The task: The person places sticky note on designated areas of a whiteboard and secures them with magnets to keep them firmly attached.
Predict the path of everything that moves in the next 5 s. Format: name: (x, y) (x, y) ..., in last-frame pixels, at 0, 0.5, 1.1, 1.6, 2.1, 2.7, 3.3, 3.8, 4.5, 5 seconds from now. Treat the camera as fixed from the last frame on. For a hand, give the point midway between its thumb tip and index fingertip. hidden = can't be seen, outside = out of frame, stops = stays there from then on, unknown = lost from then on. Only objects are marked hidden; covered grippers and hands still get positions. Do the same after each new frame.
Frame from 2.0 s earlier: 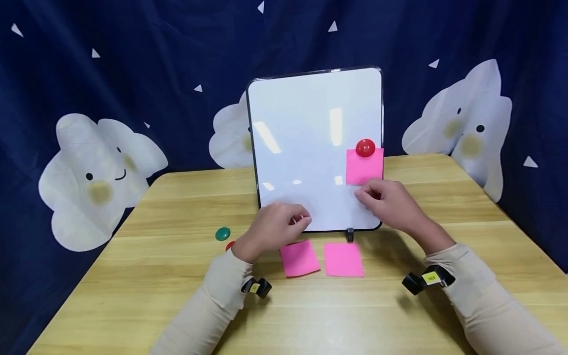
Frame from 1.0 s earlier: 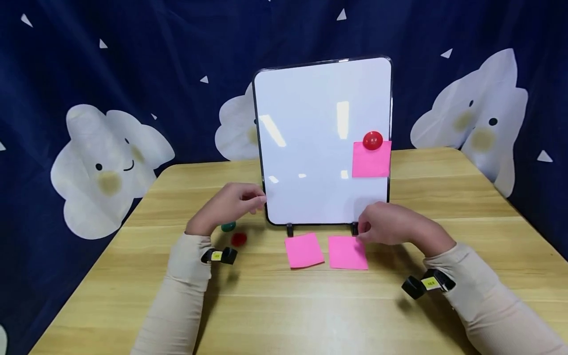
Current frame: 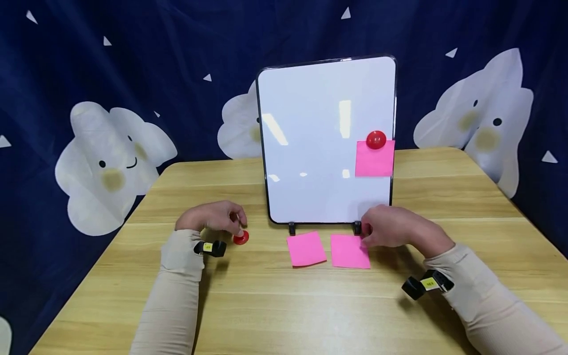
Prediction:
round red magnet: (240, 237) (241, 237) (246, 234) (248, 232) (248, 233) (249, 233) (250, 232) (250, 232) (252, 230) (254, 226)
left hand: (240, 231) (240, 234) (246, 233) (248, 231) (248, 231) (248, 233) (249, 233) (249, 233) (252, 232) (253, 226)
right hand: (363, 246) (363, 248) (363, 249) (358, 251) (353, 254) (356, 254) (356, 255) (354, 251) (357, 243) (357, 240)

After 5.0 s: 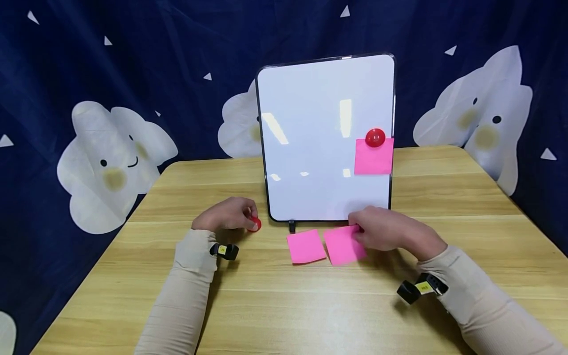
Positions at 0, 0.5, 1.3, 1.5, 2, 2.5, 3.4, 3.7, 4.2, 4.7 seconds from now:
pink sticky note: (345, 246) (340, 229) (338, 210) (338, 209) (340, 206) (341, 199) (338, 190) (337, 186) (333, 177) (333, 164)
round red magnet: (254, 224) (256, 222) (257, 218) (257, 218) (258, 219) (259, 217) stops
right hand: (356, 238) (351, 227) (349, 209) (349, 208) (349, 204) (351, 198) (349, 185) (352, 183) (348, 177) (346, 165)

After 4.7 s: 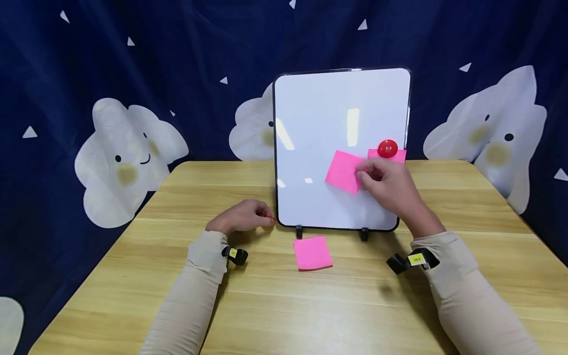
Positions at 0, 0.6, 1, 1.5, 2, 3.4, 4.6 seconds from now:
round red magnet: (269, 218) (269, 219) (270, 218) (270, 218) (270, 216) (267, 210) (259, 184)
left hand: (270, 223) (269, 223) (269, 223) (269, 223) (268, 222) (267, 217) (260, 185)

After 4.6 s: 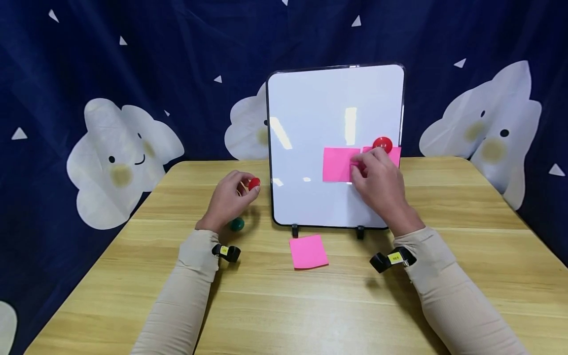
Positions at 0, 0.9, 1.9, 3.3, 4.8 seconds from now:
round red magnet: (254, 183) (259, 179) (274, 177) (307, 175) (333, 160)
left hand: (255, 185) (259, 180) (274, 178) (307, 176) (335, 159)

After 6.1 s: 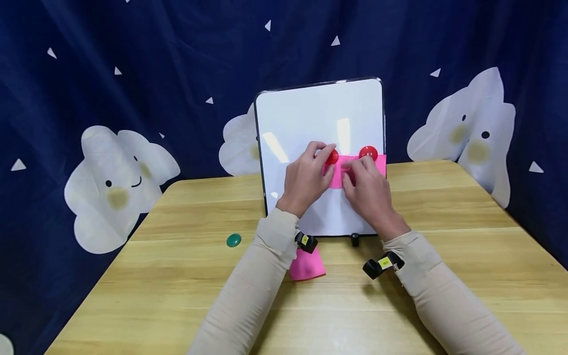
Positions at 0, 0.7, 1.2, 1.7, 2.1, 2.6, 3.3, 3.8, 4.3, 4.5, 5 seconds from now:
left hand: (333, 155) (333, 156) (330, 161) (321, 182) (317, 196) (310, 204) (302, 217) (301, 220) (287, 211) (278, 203) (267, 201)
right hand: (342, 171) (343, 170) (345, 171) (342, 173) (334, 178) (322, 191) (310, 212) (311, 239) (309, 249) (309, 252) (313, 263)

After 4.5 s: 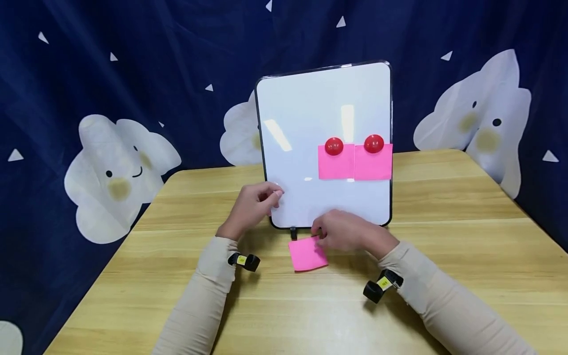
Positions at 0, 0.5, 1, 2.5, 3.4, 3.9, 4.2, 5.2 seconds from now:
left hand: (280, 195) (269, 192) (252, 197) (236, 220) (234, 222) (233, 224) (233, 224) (237, 228)
right hand: (312, 244) (316, 255) (315, 253) (313, 253) (315, 248) (311, 243) (311, 241) (305, 240)

